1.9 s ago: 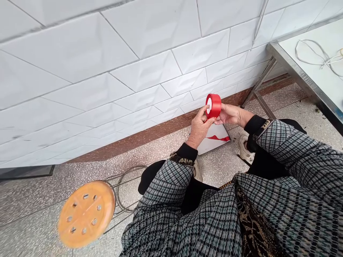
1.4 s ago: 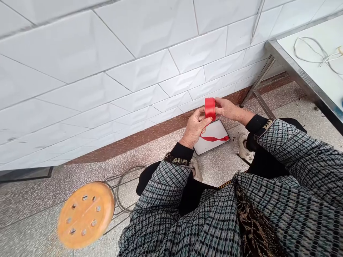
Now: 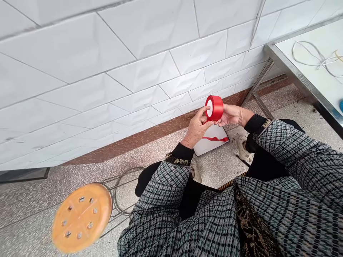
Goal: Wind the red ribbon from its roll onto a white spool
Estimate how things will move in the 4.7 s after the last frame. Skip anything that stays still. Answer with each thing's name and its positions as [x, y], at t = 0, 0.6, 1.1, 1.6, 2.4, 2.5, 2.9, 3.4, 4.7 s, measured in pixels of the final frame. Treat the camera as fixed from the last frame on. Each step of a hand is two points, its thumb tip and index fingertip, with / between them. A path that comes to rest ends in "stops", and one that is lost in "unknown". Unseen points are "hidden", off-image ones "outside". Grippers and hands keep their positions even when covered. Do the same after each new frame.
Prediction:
left hand: [217, 121]/[212, 109] [213, 113]/[208, 111] [213, 114]/[213, 122] [207, 113]/[208, 121] [213, 116]/[215, 123] [215, 117]/[216, 124] [217, 118]/[214, 125] [219, 121]/[213, 110] [219, 114]/[214, 124]
right hand: [205, 106]/[207, 115] [211, 104]/[213, 102] [216, 103]/[216, 100] [212, 105]/[213, 104] [212, 103]/[214, 106] [211, 103]/[213, 107] [210, 106]/[206, 111] [208, 108]/[209, 115] [210, 106]/[211, 108]

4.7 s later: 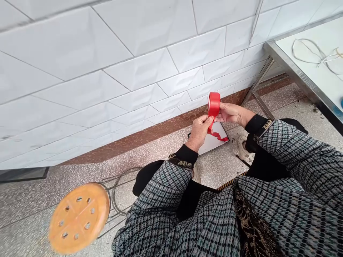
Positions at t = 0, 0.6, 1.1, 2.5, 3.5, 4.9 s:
left hand: [217, 112]/[213, 123] [212, 116]/[209, 114] [213, 119]/[212, 108] [212, 116]/[207, 120] [216, 120]/[210, 111] [213, 119]/[212, 108]

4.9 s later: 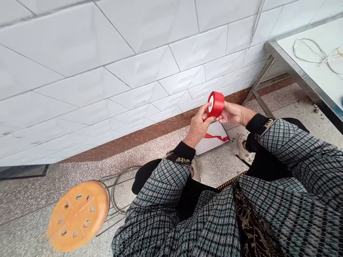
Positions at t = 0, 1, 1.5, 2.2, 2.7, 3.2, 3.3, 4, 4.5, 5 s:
red ribbon on white spool: [215, 104] [218, 101] [217, 101] [210, 107] [192, 112] [200, 104] [203, 102] [210, 98] [214, 99] [212, 100]
left hand: [214, 118]/[212, 106] [216, 114]/[214, 120] [215, 116]/[211, 123] [208, 121]/[205, 108] [195, 121]/[191, 114] [197, 111]/[194, 112] [197, 108]/[196, 112] [210, 106]/[207, 115] [212, 110]/[208, 103] [214, 110]/[210, 103]
right hand: [208, 101]/[206, 109] [216, 99]/[214, 103] [211, 101]/[207, 108] [205, 106]/[201, 112] [188, 114]/[188, 116] [202, 109]/[203, 106] [205, 106]/[205, 104] [209, 101]/[208, 103] [207, 99]/[209, 105] [205, 100]/[208, 108]

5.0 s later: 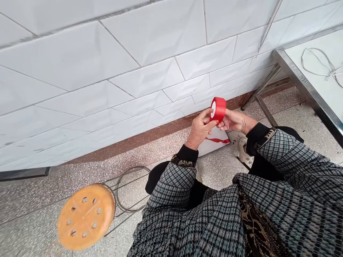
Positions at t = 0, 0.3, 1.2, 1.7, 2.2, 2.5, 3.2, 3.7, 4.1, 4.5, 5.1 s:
left hand: [219, 120]/[215, 112] [217, 119]/[213, 112] [218, 117]/[217, 122] [217, 118]/[213, 124] [219, 123]/[215, 113] [218, 122]/[214, 114] [219, 116]/[218, 123] [218, 120]/[213, 112] [221, 123]/[215, 112] [220, 121]/[214, 113] [220, 118]/[215, 125]
right hand: [210, 109]/[213, 116] [210, 114]/[212, 109] [216, 104]/[217, 106] [210, 106]/[211, 112] [210, 109]/[211, 117] [209, 114]/[209, 111] [214, 102]/[216, 107] [212, 108]/[211, 110] [210, 111]/[211, 115] [214, 111]/[213, 108] [215, 105]/[213, 109]

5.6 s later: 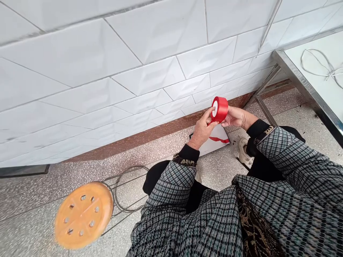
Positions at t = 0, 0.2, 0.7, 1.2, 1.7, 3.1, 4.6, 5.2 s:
left hand: [219, 122]/[216, 110] [220, 124]/[217, 111] [217, 117]/[214, 112] [219, 117]/[215, 125] [218, 120]/[216, 110] [217, 118]/[215, 124] [218, 115]/[213, 113] [221, 116]/[217, 122]
right hand: [213, 108]/[211, 112] [211, 110]/[211, 114] [216, 107]/[217, 104] [214, 104]/[213, 109] [213, 106]/[212, 113] [214, 106]/[211, 110] [215, 109]/[215, 109] [217, 107]/[218, 108]

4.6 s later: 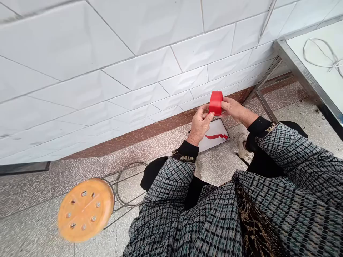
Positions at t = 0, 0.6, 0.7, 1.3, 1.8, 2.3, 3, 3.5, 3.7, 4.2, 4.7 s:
left hand: [216, 110]/[211, 108] [219, 112]/[215, 118] [219, 111]/[214, 119] [218, 113]/[215, 118] [219, 119]/[216, 107] [219, 114]/[214, 107] [211, 108]/[208, 117] [215, 111]/[211, 118] [220, 112]/[217, 120] [221, 114]/[216, 121] [220, 119]/[216, 109]
right hand: [213, 105]/[213, 104] [215, 102]/[216, 103] [215, 103]/[215, 106] [211, 96]/[211, 105] [211, 102]/[211, 111] unknown

